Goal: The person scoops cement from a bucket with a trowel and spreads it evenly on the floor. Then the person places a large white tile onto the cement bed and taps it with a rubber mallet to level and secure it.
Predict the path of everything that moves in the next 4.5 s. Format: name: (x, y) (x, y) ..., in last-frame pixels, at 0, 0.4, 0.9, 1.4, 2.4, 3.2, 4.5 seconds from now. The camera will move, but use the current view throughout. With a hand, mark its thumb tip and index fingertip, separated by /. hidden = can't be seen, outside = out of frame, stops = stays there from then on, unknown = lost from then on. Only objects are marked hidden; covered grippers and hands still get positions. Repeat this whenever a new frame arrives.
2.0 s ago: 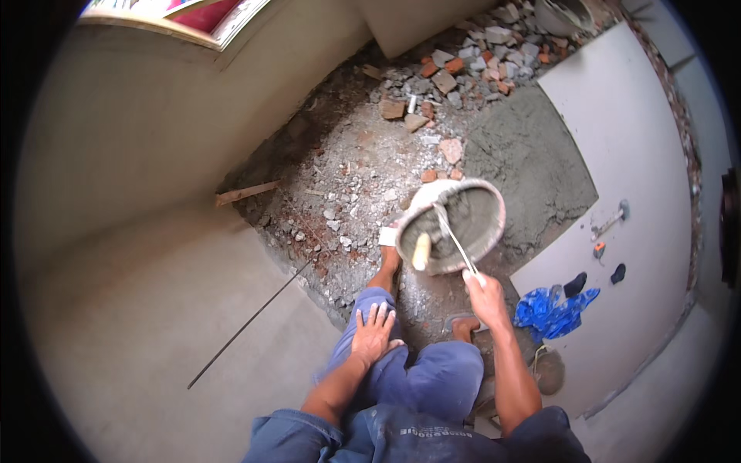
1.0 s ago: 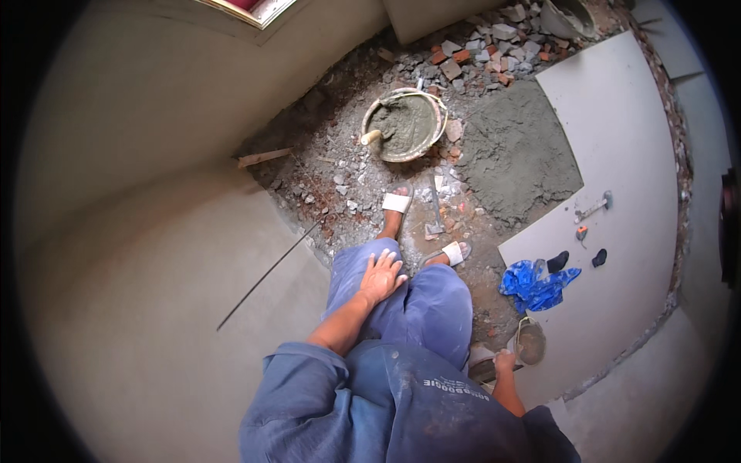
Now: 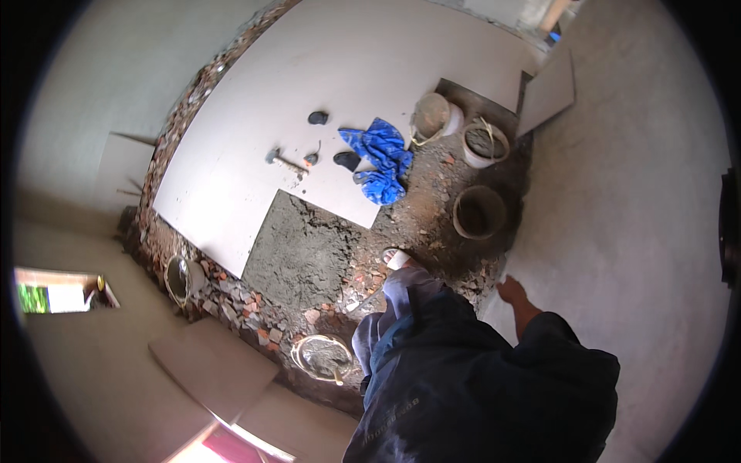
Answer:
trowel with wooden handle: (335, 372) (335, 372) (335, 372) (335, 372) (333, 372) (305, 328) (330, 338)
left hand: (354, 407)/(353, 406) (297, 389)/(296, 384) (354, 407)/(359, 413) (411, 374)/(410, 376) (345, 379)/(344, 391) (346, 318)/(340, 312) (355, 367)/(354, 368)
right hand: (497, 282)/(505, 276) (445, 265)/(451, 262) outside (393, 282)/(398, 272) (320, 323)/(318, 319) (323, 321)/(324, 319) (329, 338)/(323, 333)

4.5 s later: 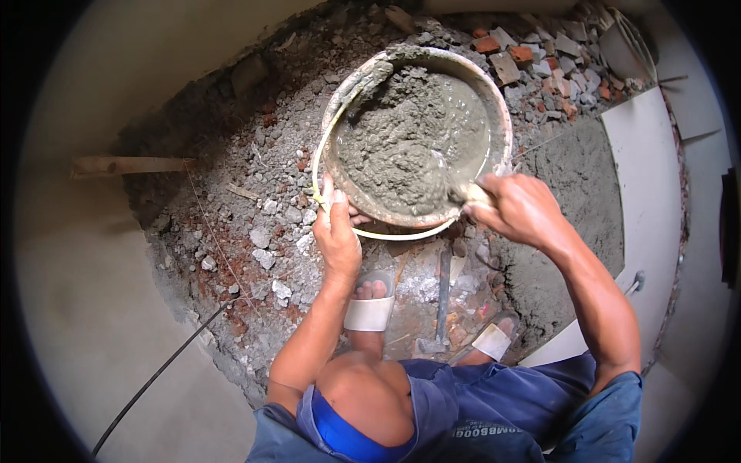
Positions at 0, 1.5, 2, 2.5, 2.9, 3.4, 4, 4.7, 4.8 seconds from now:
white bucket of wet cement: (417, 139) (407, 122) (417, 137) (390, 133) (384, 132) (382, 133) (382, 136) stops
trowel with wooden handle: (454, 191) (521, 89) (453, 170) (527, 180) (576, 195) (523, 211) (508, 233) (502, 240) (524, 217)
left hand: (335, 195)/(330, 176) (301, 93)/(317, 94) (312, 126)/(329, 120) (281, 126)/(301, 116) (274, 130)/(294, 119) (275, 129)/(294, 117) (273, 132)/(294, 119) stops
right hand: (473, 204)/(490, 196) (565, 136)/(576, 129) (473, 186)/(489, 175) (574, 235)/(581, 217) (583, 239)/(593, 234) (540, 236)/(542, 240) (523, 262)/(527, 256) (530, 274)/(536, 260) (548, 255)/(553, 242)

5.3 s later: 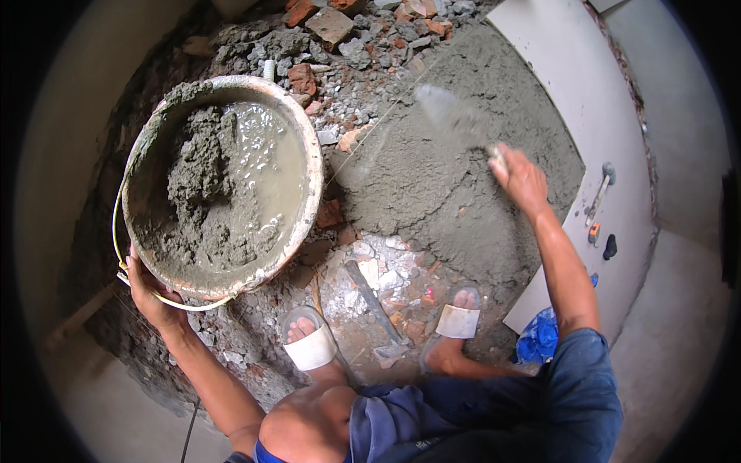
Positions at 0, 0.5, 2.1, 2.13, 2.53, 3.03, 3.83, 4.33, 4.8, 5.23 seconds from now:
white bucket of wet cement: (222, 188) (223, 187) (210, 173) (210, 173) (196, 165) (215, 173) (230, 182) (202, 175) (194, 171) (172, 169)
trowel with wooden handle: (468, 127) (446, 154) (457, 272) (465, 269) (473, 249) (504, 243) (234, 247) (466, 257) (562, 244) (588, 233)
left hand: (127, 260)/(136, 234) (128, 260)/(137, 234) (122, 243)/(134, 222) (122, 242)/(133, 222) (117, 235)/(127, 219) (125, 244)/(143, 230) (160, 249)/(164, 232) (127, 244)/(133, 227) (124, 242)/(130, 227) (114, 226)/(117, 226)
right hand: (495, 165)/(502, 148) (463, 179)/(467, 179) (490, 310)/(497, 286) (498, 306)/(506, 285) (505, 279)/(508, 266) (530, 284)/(541, 262) (273, 266)/(291, 244) (481, 309)/(482, 290) (544, 255)/(557, 259) (595, 241)/(590, 245)

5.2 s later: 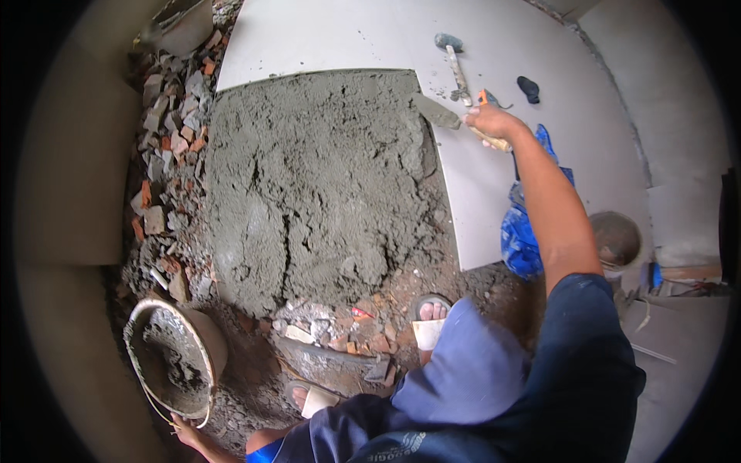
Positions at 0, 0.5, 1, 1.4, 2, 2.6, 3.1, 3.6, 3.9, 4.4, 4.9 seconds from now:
trowel with wooden handle: (454, 120) (464, 205) (439, 115) (448, 205) (436, 227) (439, 273) (396, 281) (397, 278) (428, 272) (458, 255) (454, 241)
left hand: (170, 412)/(175, 411) (162, 418)/(167, 426) (165, 421)/(171, 434) (162, 422)/(167, 432) (165, 420)/(162, 431) (160, 415)/(167, 426) (164, 412)/(174, 416) (162, 409)/(171, 415) (167, 409)/(174, 412) stops
right hand: (465, 119)/(471, 126) (491, 207)/(492, 205) (448, 116)/(451, 125) (480, 205)/(482, 197) (471, 231)/(473, 224) (472, 278)/(476, 268) (433, 285)/(442, 277) (438, 316)/(426, 290) (452, 302)/(449, 276) (482, 273)/(479, 252) (483, 273)/(482, 258)

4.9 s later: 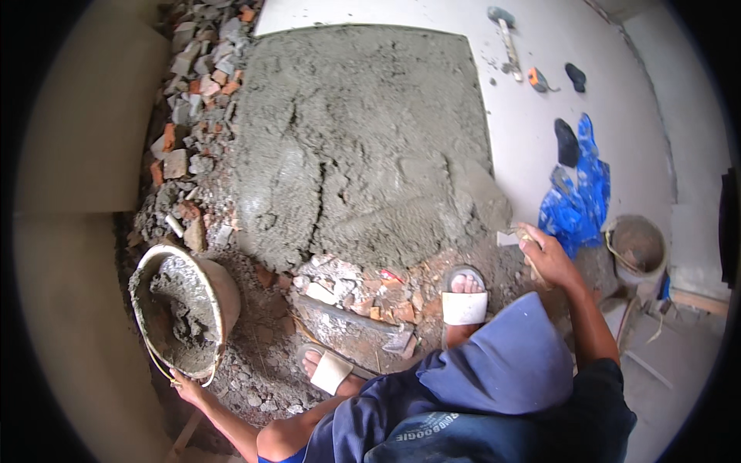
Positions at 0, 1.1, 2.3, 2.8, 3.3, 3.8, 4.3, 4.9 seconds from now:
trowel with wooden handle: (496, 213) (196, 323) (512, 240) (496, 217) (482, 238) (471, 148) (469, 84) (391, 64)
left hand: (169, 366)/(177, 367) (187, 365)/(190, 356) (138, 392)/(128, 394) (154, 369)/(116, 333) (162, 356)/(127, 319) (191, 365)/(156, 342) (191, 353)/(160, 341) (189, 349)/(160, 320)
right hand: (521, 251)/(521, 235) (199, 314)/(201, 293) (514, 279)/(520, 264) (505, 241)/(505, 228) (498, 271)/(497, 253) (510, 177)/(499, 155) (485, 99)/(488, 99) (381, 73)/(390, 77)

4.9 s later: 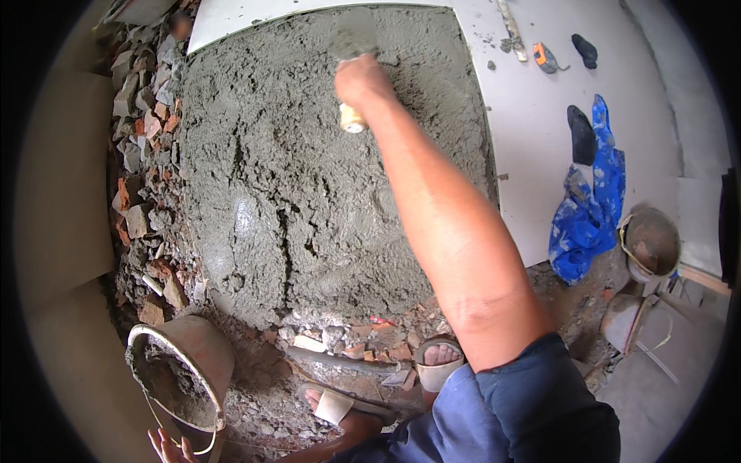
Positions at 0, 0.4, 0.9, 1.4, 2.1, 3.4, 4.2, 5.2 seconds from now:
trowel with wooden handle: (353, 58) (386, 53) (455, 52) (490, 193) (486, 243) (377, 264) (420, 296) (341, 235)
right hand: (341, 73)/(355, 74) (411, 75)/(414, 66) (463, 71)/(471, 69) (521, 215)/(524, 193) (518, 267)/(516, 251) (384, 302)/(397, 294) (409, 329)/(412, 318) (383, 249)/(388, 241)

